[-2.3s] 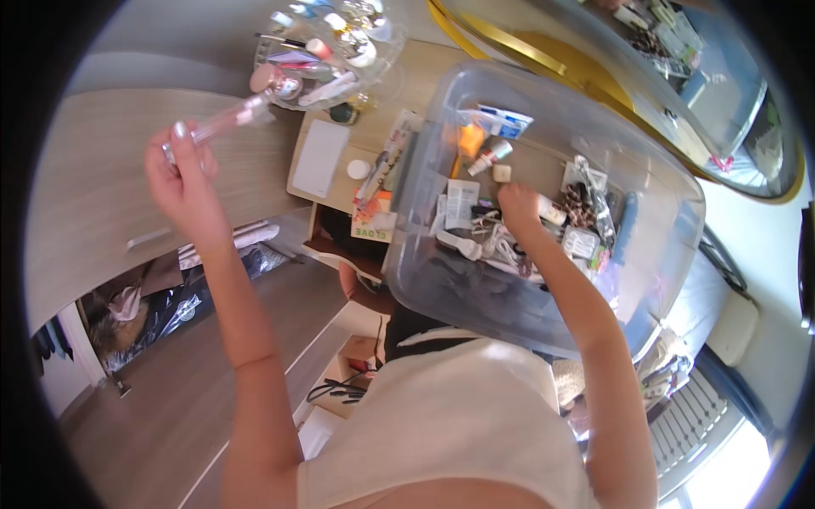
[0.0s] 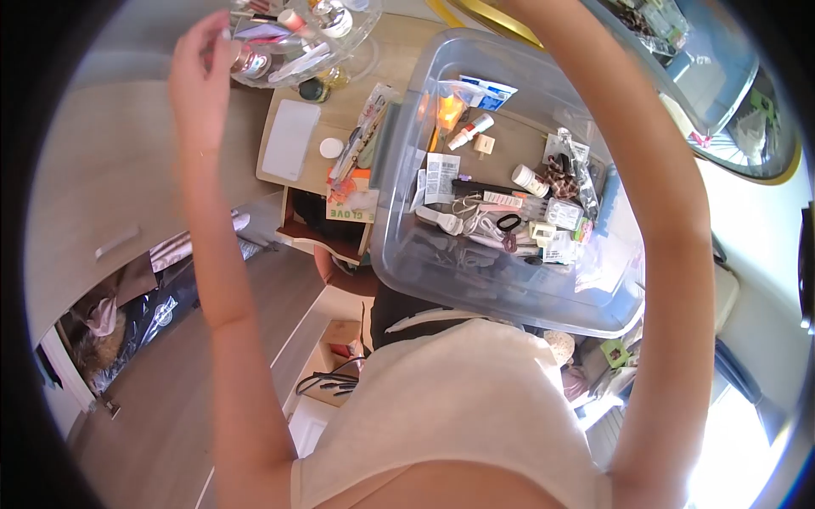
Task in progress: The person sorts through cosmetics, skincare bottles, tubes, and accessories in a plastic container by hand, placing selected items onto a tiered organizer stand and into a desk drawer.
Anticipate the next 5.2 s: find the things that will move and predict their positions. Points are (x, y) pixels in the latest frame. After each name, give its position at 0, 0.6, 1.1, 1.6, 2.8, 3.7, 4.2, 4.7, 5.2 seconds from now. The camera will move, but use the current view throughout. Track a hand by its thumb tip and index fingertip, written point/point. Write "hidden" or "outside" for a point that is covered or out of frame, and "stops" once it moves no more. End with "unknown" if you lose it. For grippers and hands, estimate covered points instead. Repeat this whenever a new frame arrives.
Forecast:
bunch of thin metal hair clips: hidden hidden hidden hidden (492, 200) (418, 171) (185, 49) outside hidden
left hand: (225, 33)/(226, 16) (325, 132)/(332, 107) (346, 167)/(356, 145) (351, 168)/(367, 147) (432, 191)/(440, 174) (432, 185)/(461, 147) (202, 34)/(213, 58) outside outside
right hand: outside (479, 207)/(475, 196) (507, 180)/(508, 171) (499, 200)/(496, 191) (502, 180)/(497, 194) (458, 200)/(454, 172) (444, 196)/(430, 173) (476, 202)/(465, 188) (485, 210)/(474, 196)

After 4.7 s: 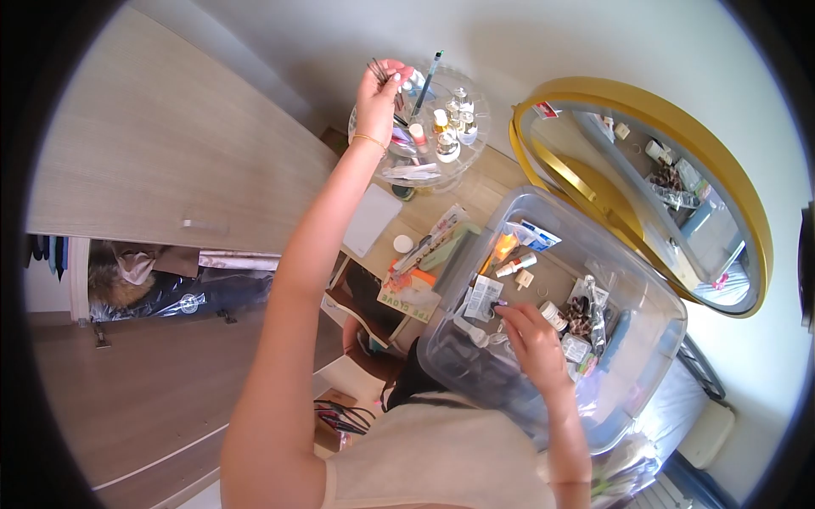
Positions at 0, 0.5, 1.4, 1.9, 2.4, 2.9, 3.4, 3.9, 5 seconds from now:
thin green makeup brush: hidden hidden hidden hidden (481, 183) (480, 188) (478, 192) hidden (408, 144)
small pink makeup applicator: hidden hidden hidden hidden hidden hidden hidden (541, 352) (539, 330)
left hand: (399, 74)/(399, 66) (414, 86)/(416, 70) (406, 106)/(405, 89) (362, 166)/(364, 153) (477, 211)/(481, 208) (496, 202)/(494, 198) (487, 213)/(487, 212) (486, 197)/(487, 189) (378, 162)/(391, 142)
right hand: (510, 322)/(505, 310) (515, 329)/(510, 317) (538, 344)/(535, 337) (545, 351)/(545, 342) (545, 348)/(554, 339) (541, 352)/(547, 342) (540, 352)/(545, 345) (538, 351)/(543, 347) (539, 334)/(540, 326)

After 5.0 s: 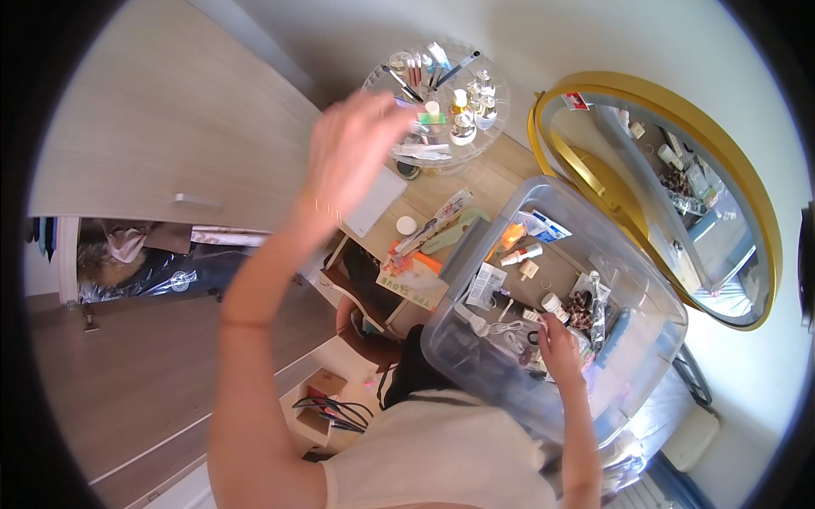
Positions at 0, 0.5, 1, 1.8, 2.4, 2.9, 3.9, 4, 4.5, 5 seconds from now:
thin green makeup brush: (430, 121) hidden hidden hidden (397, 66) stops
small pink makeup applicator: (544, 324) (541, 287) (446, 76) hidden hidden hidden hidden hidden hidden hidden
slim rectangular glass cosmetic bottle: (532, 316) (532, 316) (532, 316) (532, 316) (534, 315) (514, 359) (523, 345) (524, 343) (526, 364) (530, 368)
left hand: (394, 138)/(411, 118) (414, 70)/(411, 71) (434, 60)/(423, 62) (358, 165)/(368, 151) (462, 289)/(458, 304) (512, 344)/(525, 327) (518, 337)/(519, 343) (522, 348)/(528, 325) (525, 377)/(539, 346) (529, 374)/(538, 344)
right hand: (544, 329)/(545, 320) (552, 305)/(543, 291) (469, 77)/(469, 71) (565, 223)/(566, 225) (540, 318)/(541, 314) (512, 365)/(497, 350) (549, 331)/(531, 325) (554, 328)/(540, 326) (556, 349)/(547, 332) (551, 353)/(550, 335)

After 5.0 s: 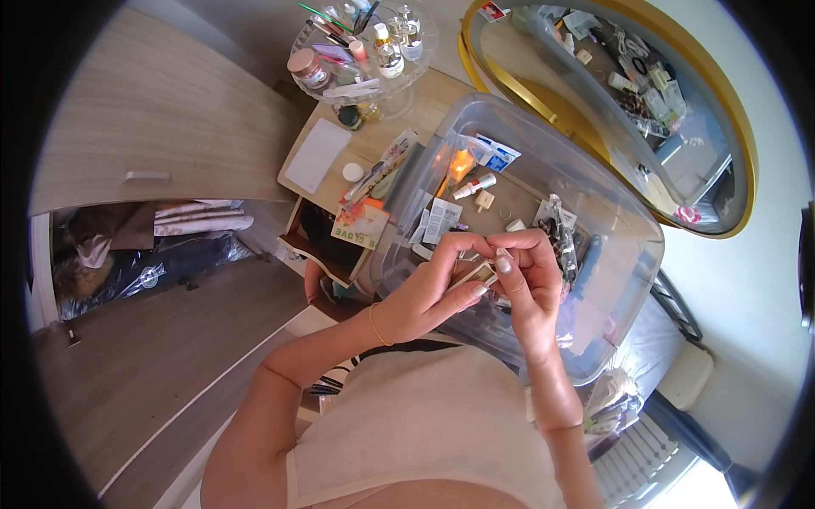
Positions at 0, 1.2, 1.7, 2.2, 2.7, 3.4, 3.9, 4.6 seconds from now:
slim rectangular glass cosmetic bottle: (478, 275) (481, 262) (472, 238) (343, 4) (358, 4) hidden hidden hidden
cream square claw clip: (517, 293) (517, 293) (517, 293) (517, 293) (517, 293) (517, 293) (514, 296) (454, 251)
left hand: (481, 287)/(486, 252) (480, 275)/(494, 223) (466, 244)/(487, 211) (330, 7)/outside (367, 19)/(364, 19) (362, 30)/(349, 19) (387, 128)/(395, 114) (467, 228)/(479, 221)
right hand: (500, 256)/(496, 237) (490, 249)/(492, 245) (478, 254)/(474, 219) (491, 221)/(477, 192) (520, 243)/(509, 217) (550, 291)/(545, 280) (524, 295)/(518, 284) (507, 261)/(501, 250)

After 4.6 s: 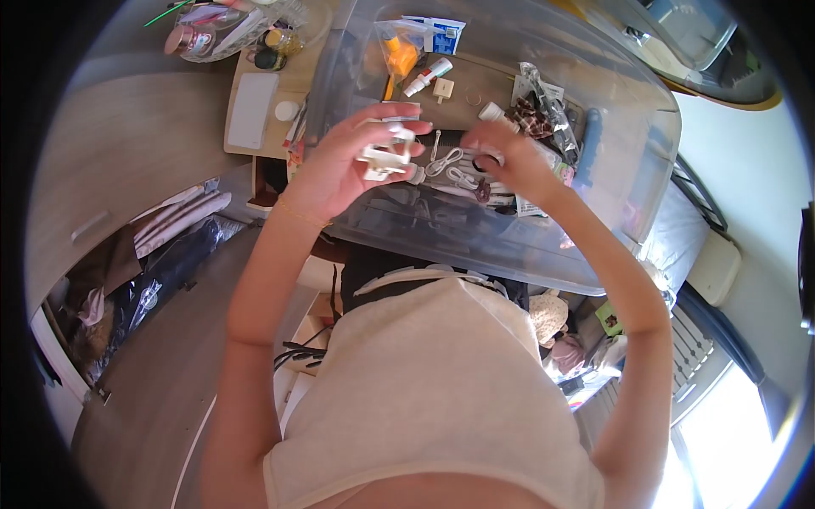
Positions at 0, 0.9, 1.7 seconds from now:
cream square claw clip: (386, 157) (332, 210) (250, 256)
black hair tie: (484, 162) (472, 149) (233, 210)
small mauve hair clip: (483, 190) hidden (261, 221)
left hand: (391, 123)/(415, 110) (326, 175)/(340, 181) (230, 215)/(246, 218)
right hand: (478, 153)/(466, 140) (479, 155)/(478, 142) (348, 261)/(315, 222)

